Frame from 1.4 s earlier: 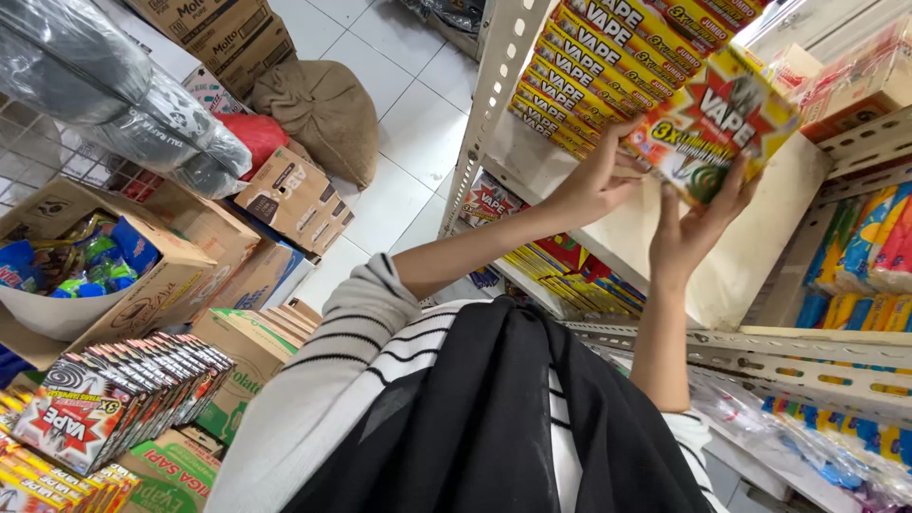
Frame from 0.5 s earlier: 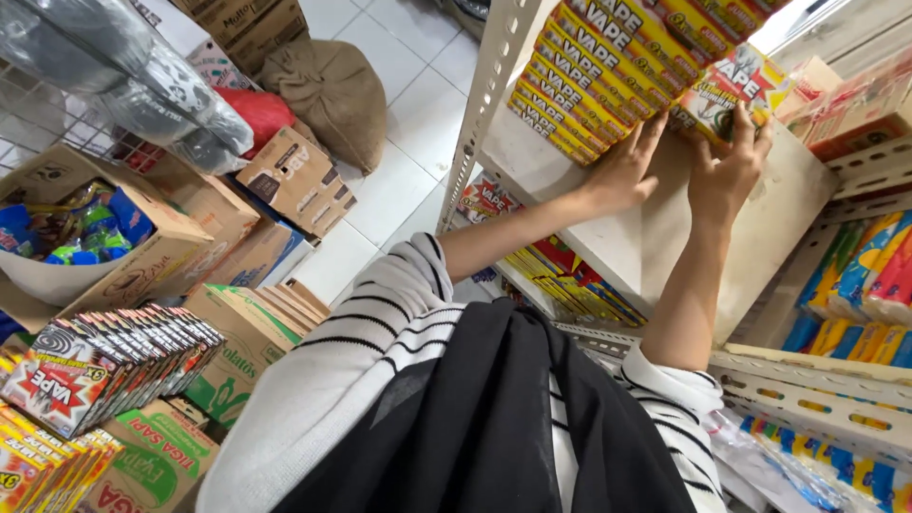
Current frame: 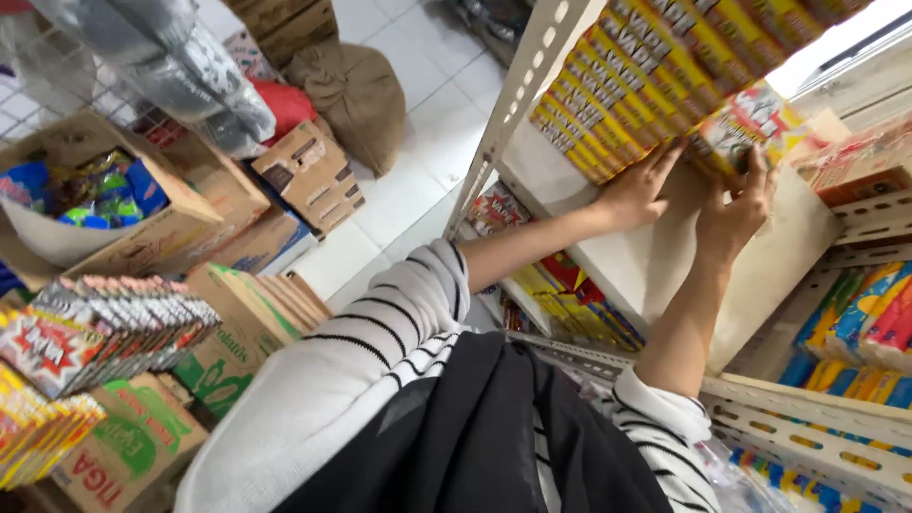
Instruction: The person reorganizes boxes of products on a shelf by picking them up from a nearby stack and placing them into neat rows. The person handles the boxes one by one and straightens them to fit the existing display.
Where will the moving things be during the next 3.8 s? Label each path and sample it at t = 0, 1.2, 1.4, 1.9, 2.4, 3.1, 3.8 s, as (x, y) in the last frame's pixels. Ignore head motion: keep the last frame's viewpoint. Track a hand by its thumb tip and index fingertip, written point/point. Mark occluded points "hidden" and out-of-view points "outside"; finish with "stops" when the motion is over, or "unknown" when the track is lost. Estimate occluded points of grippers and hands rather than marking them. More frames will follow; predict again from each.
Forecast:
yellow VAPE mosquito coil box: (748, 133) (789, 138) hidden hidden hidden hidden (765, 158)
yellow VAPE mosquito coil box: outside outside outside outside outside outside (403, 341)
left hand: (666, 199)/(678, 135) (663, 237)/(701, 212) (494, 315)/(505, 307) (157, 508)/(145, 497) (48, 432)/(61, 410) (123, 449)/(76, 431) (385, 350)/(380, 321)
right hand: (718, 178)/(754, 147) (764, 171)/(799, 155) (742, 222)/(746, 214) (222, 359)/(206, 352) (80, 398)/(67, 372) (72, 499)/(27, 472) (453, 343)/(456, 317)

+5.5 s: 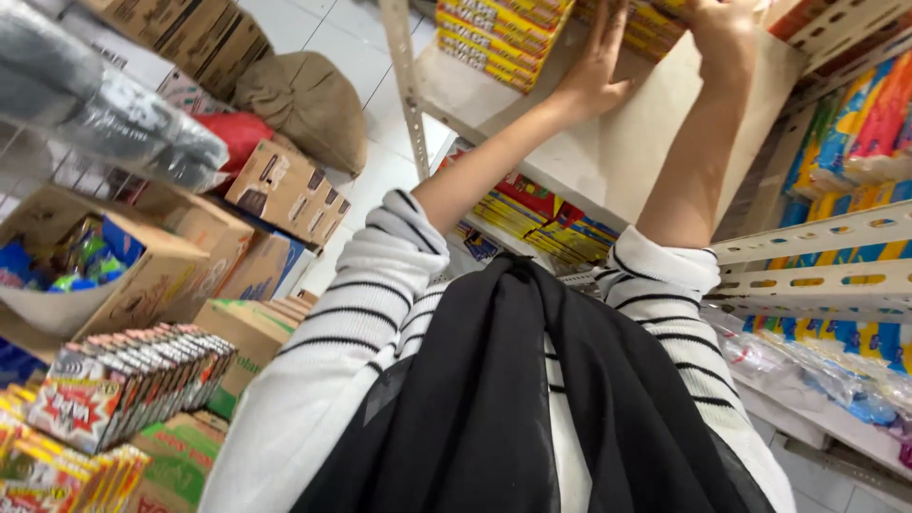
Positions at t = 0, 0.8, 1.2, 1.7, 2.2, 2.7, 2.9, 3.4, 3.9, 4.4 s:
yellow VAPE mosquito coil box: (34, 482) (34, 482) (34, 482) (34, 482) (70, 471) (57, 489) (60, 509) (113, 431) (361, 303) (581, 208)
left hand: (633, 77)/outside (370, 292)/(371, 268) (215, 405)/(211, 381) (133, 504)/(122, 490) (160, 491)/(159, 471) (127, 501)/(126, 486) (118, 510)/(110, 507) (168, 458)/(133, 435) (340, 345)/(334, 305) (520, 256)/(514, 186)
right hand: outside (331, 251)/(317, 237) (148, 392)/(130, 391) (94, 461)/(60, 455) (86, 448)/(53, 415) (80, 476)/(49, 437) (112, 490)/(83, 458) (147, 466)/(106, 443) (419, 283)/(427, 241) (554, 258)/(603, 240)

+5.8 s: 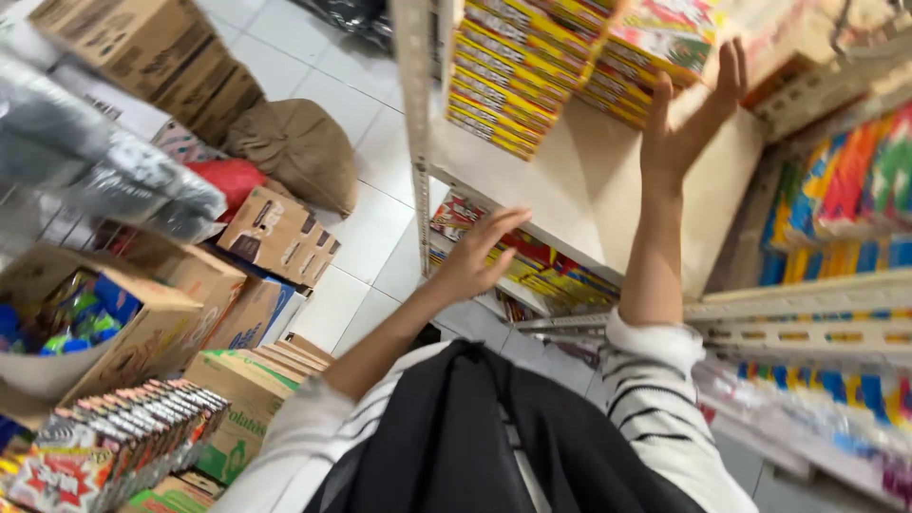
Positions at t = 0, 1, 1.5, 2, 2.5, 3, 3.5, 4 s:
yellow VAPE mosquito coil box: outside outside outside outside (145, 427) (391, 349) (519, 291) (663, 86)
left hand: (509, 251)/(524, 213) outside outside outside (162, 454)/(149, 422) (377, 361)/(369, 320) (469, 308)/(471, 262) (586, 103)/(588, 55)
right hand: (659, 79)/(723, 49) (164, 451)/(148, 445) (64, 497)/(59, 476) outside/(53, 505) (214, 403)/(213, 368) (394, 374)/(402, 351) (527, 315)/(544, 290) (625, 158)/(676, 124)

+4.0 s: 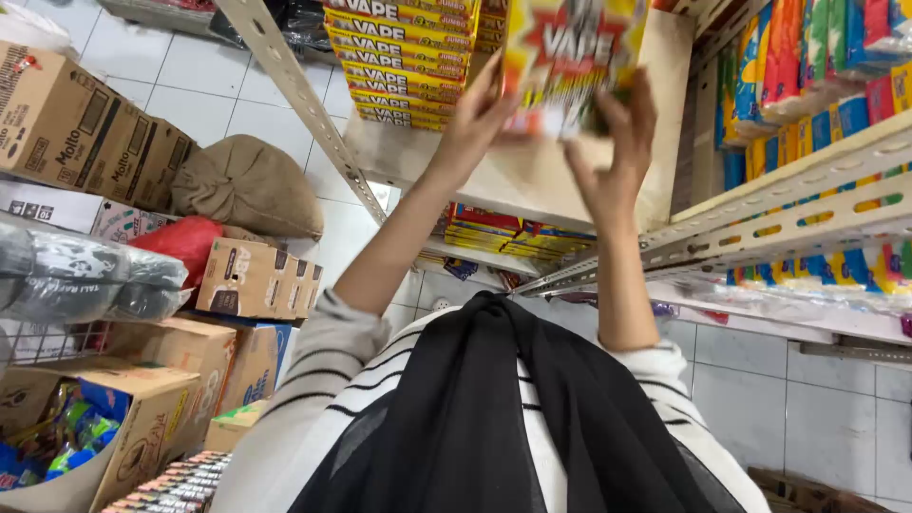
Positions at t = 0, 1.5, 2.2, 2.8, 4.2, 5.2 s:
yellow VAPE mosquito coil box: (573, 60) (553, 67) hidden hidden hidden hidden
yellow VAPE mosquito coil box: outside outside outside outside (264, 430) (489, 243)
left hand: (514, 95)/(505, 49) (357, 381)/(354, 363) outside outside (306, 442)/(292, 414) (466, 287)/(444, 240)
right hand: (566, 138)/(603, 92) (397, 338)/(377, 326) outside outside (288, 437)/(261, 402) (499, 288)/(528, 254)

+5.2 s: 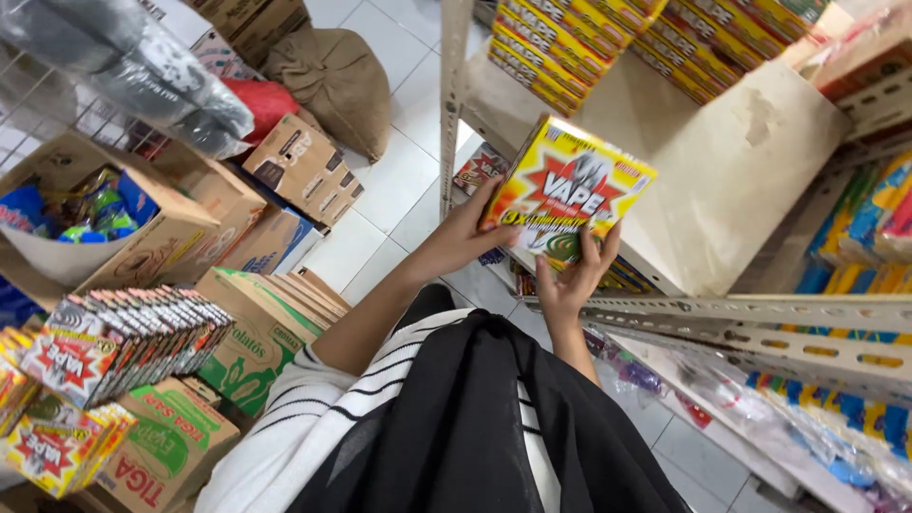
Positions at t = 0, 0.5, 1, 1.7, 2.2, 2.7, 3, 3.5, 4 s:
yellow VAPE mosquito coil box: (569, 192) (796, 20) (785, 9) outside hidden hidden hidden hidden hidden
yellow VAPE mosquito coil box: (51, 443) (51, 443) (51, 443) (51, 443) (51, 443) (51, 443) (60, 407) (62, 462) (101, 402)
left hand: (515, 234)/(511, 180) (705, 62)/outside (688, 87)/(693, 7) (437, 247)/(449, 230) (231, 373)/(232, 361) (90, 466)/(54, 465) (96, 432)/(63, 440) (34, 508)/(23, 499) (143, 435)/(121, 401)
right hand: (542, 251)/(589, 226) (768, 57)/(842, 35) unknown

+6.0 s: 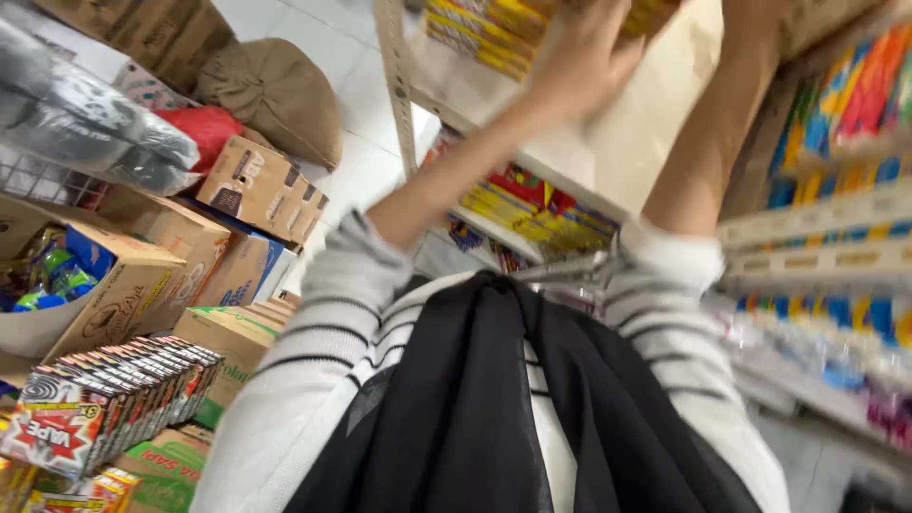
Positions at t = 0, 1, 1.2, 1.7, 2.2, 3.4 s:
yellow VAPE mosquito coil box: (68, 504) (68, 504) (68, 504) (68, 504) outside (261, 317)
left hand: (628, 76)/(632, 12) (235, 353)/(212, 340) (177, 421)/(147, 415) (90, 479)/(47, 500) (52, 510)/outside (308, 322)/(302, 281)
right hand: outside (225, 305)/(201, 296) (170, 392)/(142, 390) (138, 441)/(119, 420) (110, 446)/(133, 446) (291, 324)/(268, 279)

